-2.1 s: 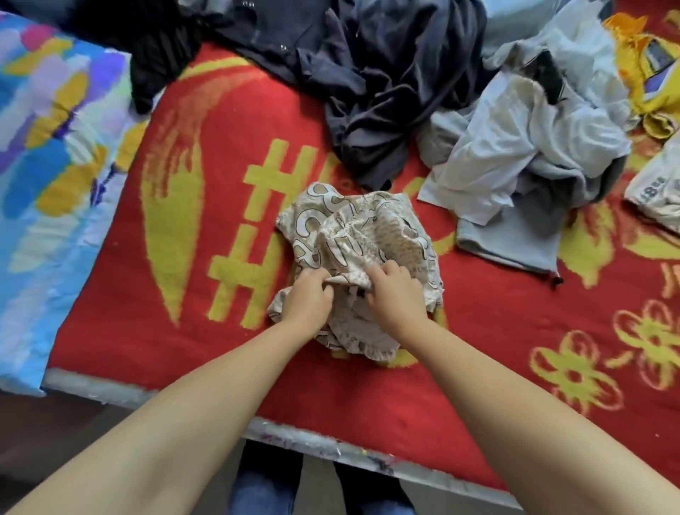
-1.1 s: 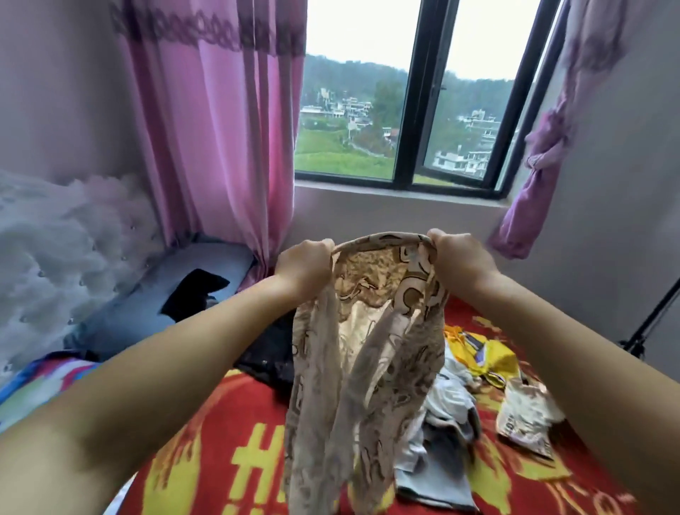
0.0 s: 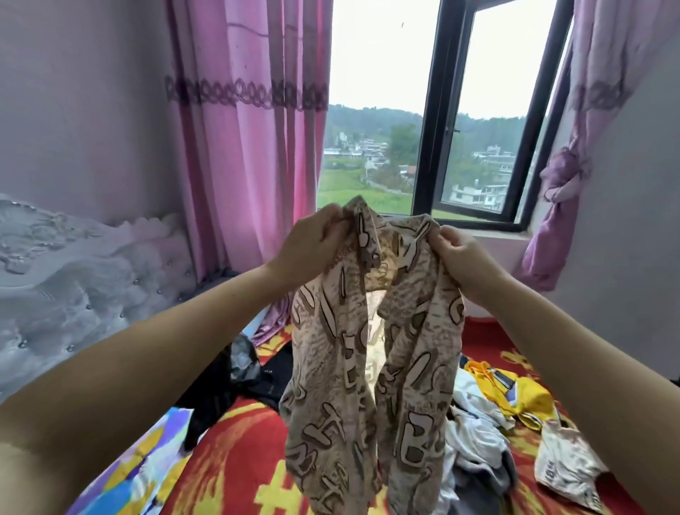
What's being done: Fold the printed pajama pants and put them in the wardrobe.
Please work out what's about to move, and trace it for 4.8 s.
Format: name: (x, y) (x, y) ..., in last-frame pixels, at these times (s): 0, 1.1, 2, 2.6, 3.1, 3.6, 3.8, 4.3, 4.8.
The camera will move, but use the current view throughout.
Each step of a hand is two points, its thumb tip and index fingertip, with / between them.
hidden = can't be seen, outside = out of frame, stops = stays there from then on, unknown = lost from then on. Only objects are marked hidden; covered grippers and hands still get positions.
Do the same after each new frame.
beige letter-print pajama garment: (377, 356) (391, 387) (369, 375) (332, 376) (308, 389) (284, 387) (278, 379) (266, 395) (244, 383)
left hand: (343, 219)/(342, 234) (347, 297)/(358, 293) (347, 265)/(334, 292) (283, 326)/(304, 314) (267, 282)/(266, 289) (265, 271)/(277, 283) (272, 263)/(279, 262) (251, 265)/(242, 263) (249, 255)/(229, 250)
right hand: (422, 228)/(414, 243) (419, 250)/(417, 257) (405, 245)/(425, 270) (384, 242)/(382, 277) (361, 308)/(382, 319) (266, 265)/(269, 289) (271, 300)/(254, 271) (289, 309)/(281, 296) (298, 365)/(300, 364)

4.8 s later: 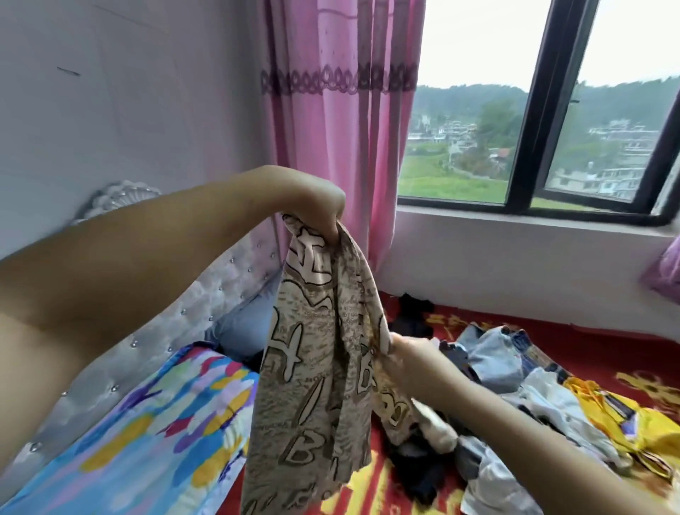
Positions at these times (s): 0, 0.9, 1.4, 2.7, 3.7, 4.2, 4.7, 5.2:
beige letter-print pajama garment: (324, 366) (340, 393) (304, 310) (340, 514) outside (336, 508) outside (322, 495)
left hand: (334, 240)/(316, 234) (248, 287)/(248, 292) (214, 269)/(233, 256) outside outside outside outside outside
right hand: (376, 356)/(378, 355) (409, 339)/(418, 349) (400, 296)/(396, 294) outside outside outside outside outside

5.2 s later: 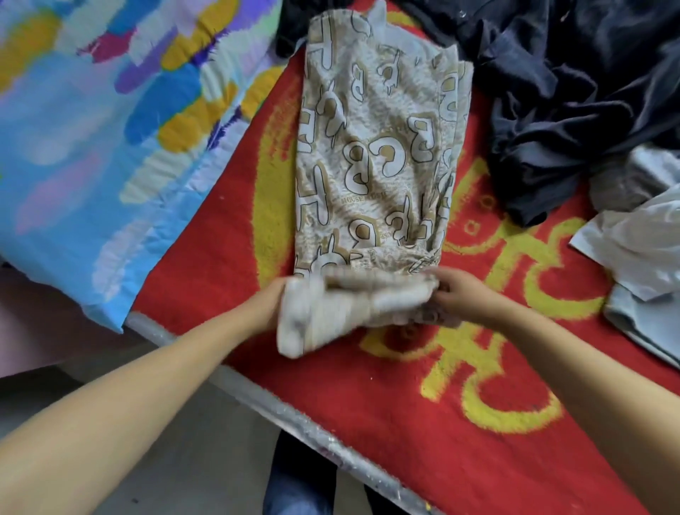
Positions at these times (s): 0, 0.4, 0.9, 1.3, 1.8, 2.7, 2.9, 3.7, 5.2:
beige letter-print pajama garment: (372, 196) (378, 166) (380, 173) (385, 263) (383, 243) (371, 255) (373, 252) (369, 248) hidden
left hand: (312, 295)/(323, 296) (343, 275)/(328, 226) (311, 293)/(347, 255) (312, 322)/(324, 334) (353, 336)/(358, 271) (333, 211)/(334, 185) (364, 263)/(359, 222) (327, 286)/(353, 240) outside
right hand: (430, 297)/(412, 286) (399, 268)/(405, 220) (424, 288)/(378, 258) (440, 336)/(425, 334) (397, 338)/(392, 279) (420, 214)/(406, 187) (381, 259)/(382, 226) (401, 280)/(380, 236) outside

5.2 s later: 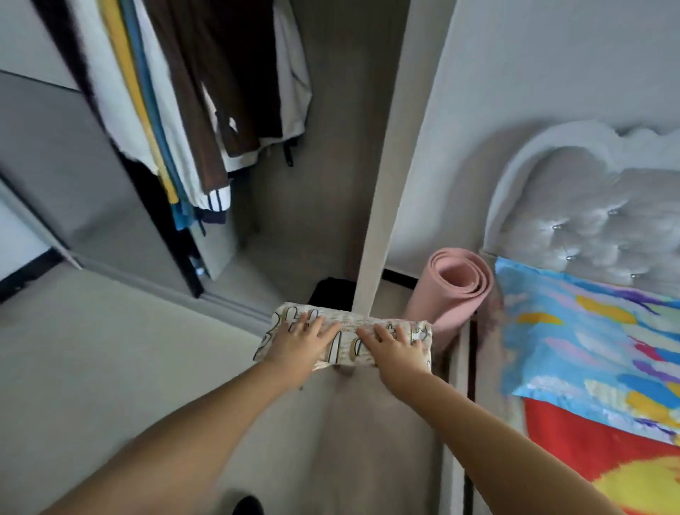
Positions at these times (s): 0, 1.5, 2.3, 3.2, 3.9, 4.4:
beige letter-print pajama garment: (345, 338) (269, 270) (282, 284) (260, 218) hidden hidden
left hand: (290, 385)/(320, 345) (257, 271)/(269, 264) (270, 302)/(279, 284) (286, 191)/(283, 198) (334, 217)/(334, 222) (447, 477)/(440, 448)
right hand: (388, 360)/(361, 323) (284, 281)/(280, 273) (287, 305)/(290, 289) (296, 200)/(301, 213) (348, 247)/(357, 264) outside

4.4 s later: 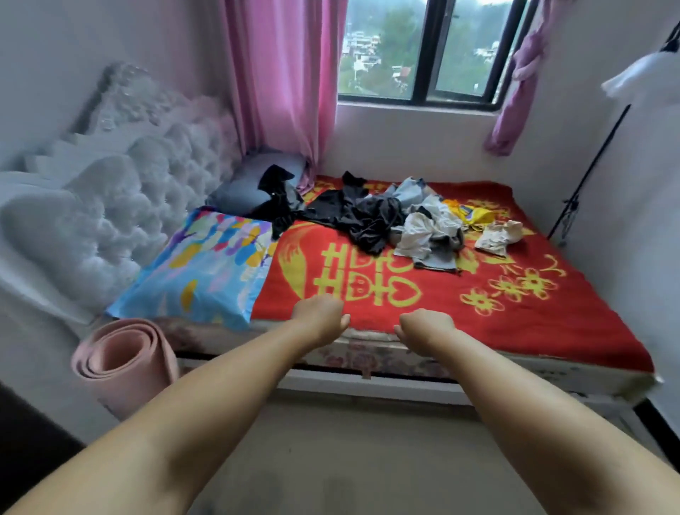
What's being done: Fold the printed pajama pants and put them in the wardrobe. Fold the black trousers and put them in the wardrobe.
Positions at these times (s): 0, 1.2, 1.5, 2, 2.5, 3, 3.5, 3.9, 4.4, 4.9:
black short-sleeved garment: (372, 221) (372, 221) (372, 221) (372, 221) (378, 224) (389, 193) (398, 201) (401, 180) (403, 177) (410, 173)
left hand: (348, 312)/(332, 319) (443, 238)/(434, 242) (421, 237)/(415, 244) (383, 254)/(379, 249) (377, 256)/(376, 255) (401, 203)/(395, 206) (386, 151)/(386, 152) (385, 120)/(388, 122) (388, 102)/(403, 100) (391, 102)/(396, 102)
right hand: (394, 324)/(408, 331) (489, 257)/(494, 266) (458, 247)/(462, 255) (404, 277)/(401, 274) (403, 280)/(400, 277) (399, 214)/(395, 203) (417, 143)/(411, 144) (436, 120)/(434, 123) (443, 104)/(440, 112) (456, 97)/(457, 109)

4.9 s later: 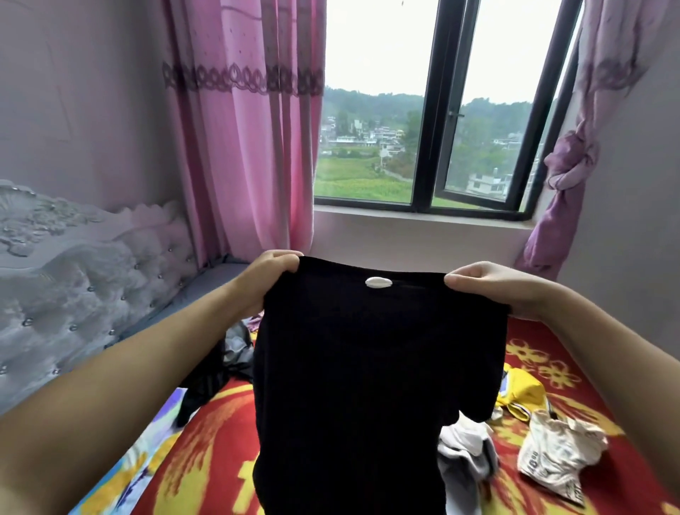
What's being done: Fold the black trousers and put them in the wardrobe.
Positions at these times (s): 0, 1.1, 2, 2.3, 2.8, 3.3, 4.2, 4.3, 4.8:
black short-sleeved garment: (361, 393) (345, 383) (334, 380) (313, 380) (294, 386) (292, 293) outside outside outside
left hand: (298, 273)/(310, 273) (294, 262)/(293, 280) (319, 262)/(315, 261) (301, 248)/(293, 248) (227, 280)/(230, 279) (219, 182)/(210, 183) outside outside outside
right hand: (440, 281)/(446, 305) (412, 263)/(422, 289) (365, 306)/(354, 299) (383, 349)/(381, 360) (382, 367)/(391, 368) (381, 252)/(380, 250) outside outside outside

